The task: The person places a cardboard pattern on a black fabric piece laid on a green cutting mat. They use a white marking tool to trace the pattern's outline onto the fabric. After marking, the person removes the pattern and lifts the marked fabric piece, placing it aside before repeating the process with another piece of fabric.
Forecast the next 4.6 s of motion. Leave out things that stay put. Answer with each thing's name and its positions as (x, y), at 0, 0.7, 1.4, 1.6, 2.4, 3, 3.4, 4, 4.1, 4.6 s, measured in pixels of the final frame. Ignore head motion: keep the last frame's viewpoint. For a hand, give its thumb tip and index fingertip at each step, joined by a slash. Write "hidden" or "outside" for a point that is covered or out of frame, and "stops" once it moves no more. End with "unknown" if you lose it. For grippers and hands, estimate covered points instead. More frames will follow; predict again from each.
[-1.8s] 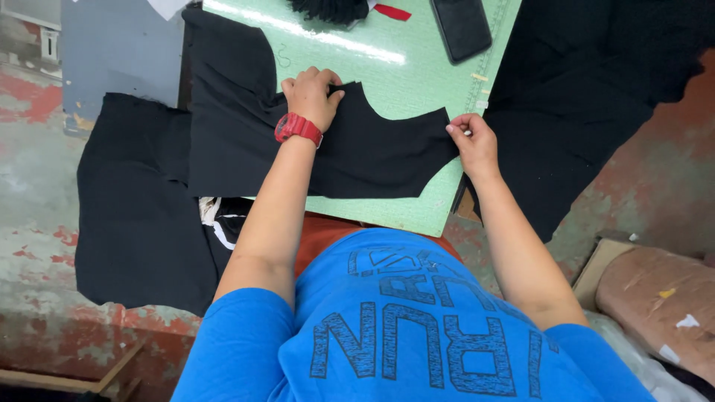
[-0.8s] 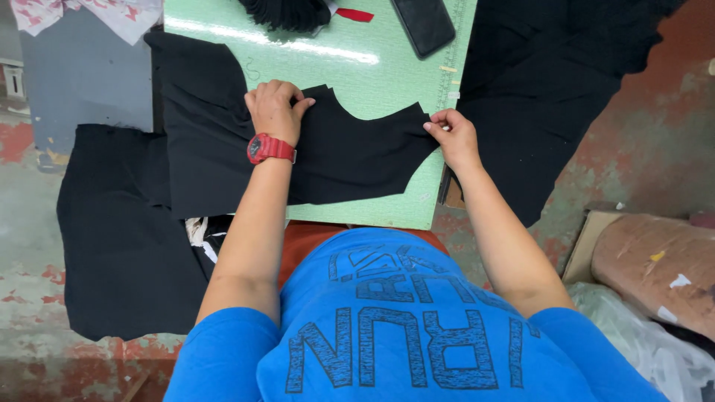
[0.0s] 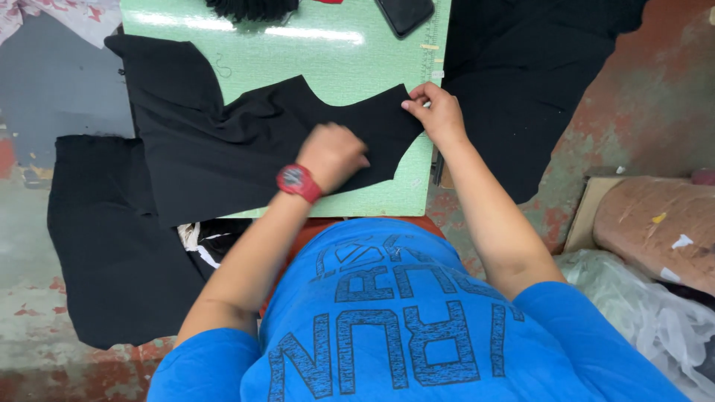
cardboard pattern: hidden hidden outside outside (256, 34) (357, 138) (351, 139) (352, 137) (353, 135) (338, 81)
small white marking chalk: (426, 104) (434, 116) hidden hidden (358, 102) (407, 110) (426, 113) (431, 113) (431, 114) hidden
left hand: (366, 158)/(352, 152) (390, 183)/(382, 182) (393, 184)/(399, 139) (390, 187)/(394, 137) (273, 87)/(275, 71) (316, 161)/(303, 126) (316, 171)/(302, 149) (319, 168)/(308, 149) (320, 168)/(308, 150) (281, 100)/(264, 83)
right hand: (405, 105)/(411, 97) (417, 119)/(419, 106) (386, 50)/(394, 35) outside (313, 117)/(316, 87) (415, 121)/(421, 114) (409, 117)/(416, 113) (412, 115)/(421, 111) (413, 116)/(422, 111) (412, 70)/(416, 70)

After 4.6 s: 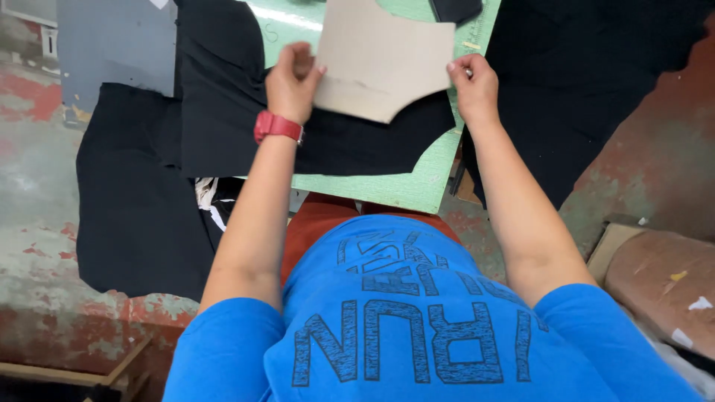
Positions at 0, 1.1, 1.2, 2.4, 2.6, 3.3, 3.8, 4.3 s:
black fabric piece: (311, 136) (286, 129) (284, 130) (270, 124) (277, 143) (286, 145) (279, 145) (278, 139)
cardboard pattern: (380, 61) (353, 58) (353, 58) (353, 58) (353, 58) (352, 63) (346, 71) (389, 30)
left hand: (323, 72)/(310, 53) (266, 177)/(260, 174) (264, 176)/(259, 174) (225, 164)/(229, 165) (248, 194)/(245, 191) (255, 176)/(244, 160) (259, 177)/(248, 157) (263, 191)/(247, 171)
right hand: (451, 68)/(455, 69) (406, 175)/(415, 178) (406, 173)/(413, 174) (419, 149)/(425, 149) (413, 175)/(422, 176) (404, 97)/(409, 67) (404, 57)/(415, 49) (463, 37)/(477, 28)

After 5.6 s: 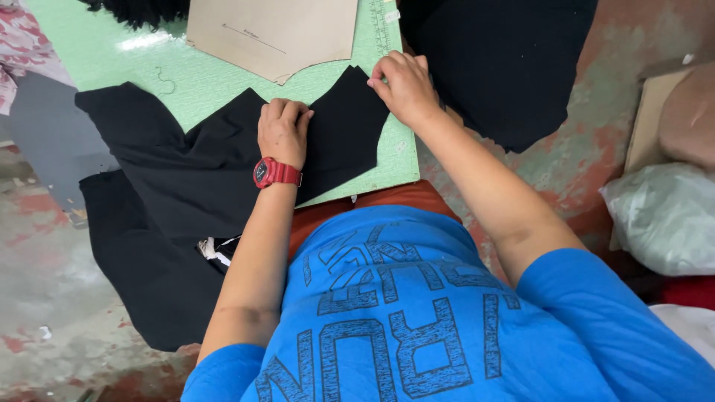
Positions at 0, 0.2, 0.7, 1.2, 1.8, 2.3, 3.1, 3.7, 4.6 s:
black fabric piece: (237, 162) (235, 161) (237, 160) (233, 156) (229, 177) (231, 172) (192, 211) (138, 211) (240, 163)
left hand: (311, 111)/(304, 112) (307, 109)/(302, 108) (314, 113)/(307, 109) (294, 192)/(286, 185) (248, 226)/(241, 217) (237, 233)/(238, 226) (121, 255)/(114, 256) outside (182, 240)/(178, 227)
right hand: (368, 81)/(378, 82) (369, 85)/(378, 86) (358, 75)/(370, 72) (371, 167)/(374, 158) (359, 180)/(365, 168) (364, 183)/(360, 174) (325, 130)/(328, 128) (333, 77)/(339, 81) (381, 178)/(393, 176)

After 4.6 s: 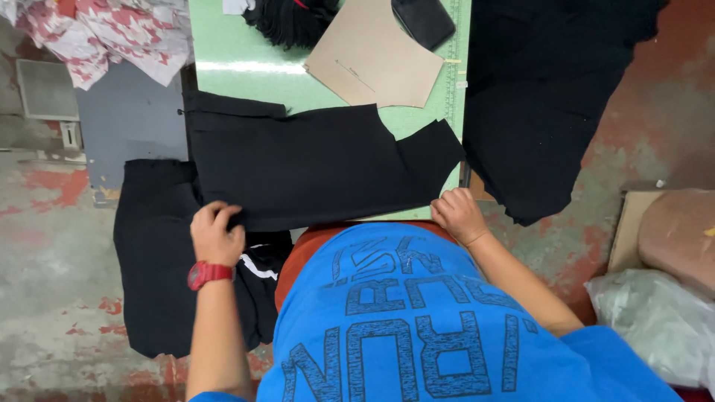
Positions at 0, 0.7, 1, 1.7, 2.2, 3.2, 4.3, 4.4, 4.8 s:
small white marking chalk: hidden (473, 155) (441, 142) (365, 111) hidden hidden hidden hidden (480, 144)
left hand: (236, 223)/(240, 209) (295, 173)/(268, 147) (300, 129)/(286, 106) (301, 136)/(300, 134) (282, 151)/(277, 148) (327, 143)/(305, 125) (327, 129)/(300, 115) (332, 131)/(303, 116) (318, 134)/(295, 121)
right hand: (428, 204)/(438, 206) (450, 151)/(470, 145) (437, 130)/(453, 118) (357, 146)/(353, 122) (368, 151)/(374, 142) (359, 133)/(357, 122) (428, 134)/(446, 120) (427, 139)/(444, 124) (458, 147)/(464, 141)

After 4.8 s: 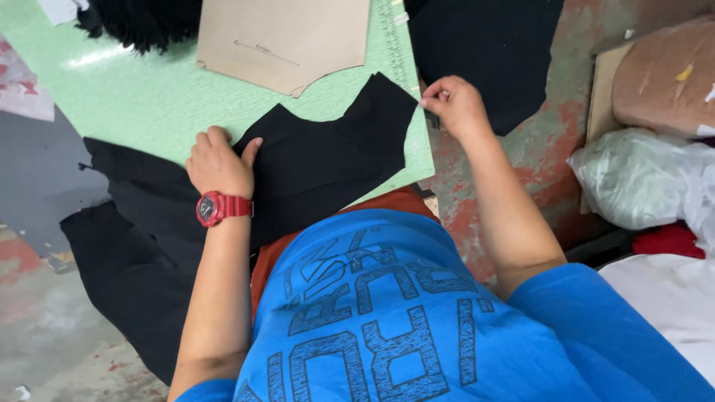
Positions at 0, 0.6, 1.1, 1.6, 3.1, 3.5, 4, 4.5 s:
black fabric piece: (270, 179) (266, 177) (203, 162) outside (264, 136) (256, 143) (254, 144) (243, 143)
cardboard pattern: (284, 39) (284, 39) (284, 39) (284, 39) (284, 39) (284, 39) (300, 26) (327, 117)
small white marking chalk: (445, 95) (433, 98) (414, 103) hidden hidden hidden hidden hidden
left hand: (260, 144)/(226, 141) (264, 146)/(245, 141) (83, 256)/(80, 241) outside (227, 77)/(217, 76) (319, 171)/(296, 134) (316, 173)/(292, 137) (298, 161)/(291, 133)
right hand: (421, 105)/(425, 96) (397, 117)/(406, 106) (381, 114)/(384, 97) unknown

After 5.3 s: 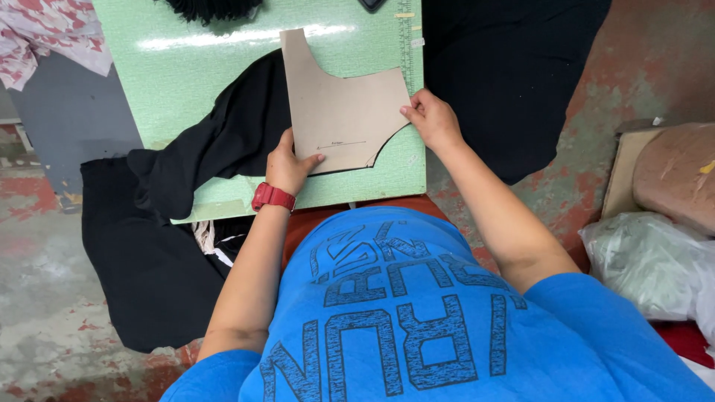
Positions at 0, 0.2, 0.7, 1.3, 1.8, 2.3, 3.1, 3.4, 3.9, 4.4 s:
cardboard pattern: (341, 114) (345, 113) (355, 113) (357, 113) (367, 111) (375, 110) (373, 118) (369, 118) stops
small white marking chalk: hidden hidden hidden hidden (323, 173) (309, 178) (371, 165) (370, 168) stops
left hand: (322, 157)/(299, 129) (312, 161)/(294, 131) (309, 168)/(299, 154) (308, 168)/(298, 156) (306, 168)/(295, 160) stops
right hand: (402, 110)/(411, 107) (402, 110)/(411, 107) (404, 109)/(415, 107) (415, 113)/(419, 108) (326, 174)/(325, 166) (312, 181)/(314, 177) (373, 164)/(372, 160) (372, 168)/(372, 165) (369, 169)/(370, 166) (366, 171)/(375, 168)

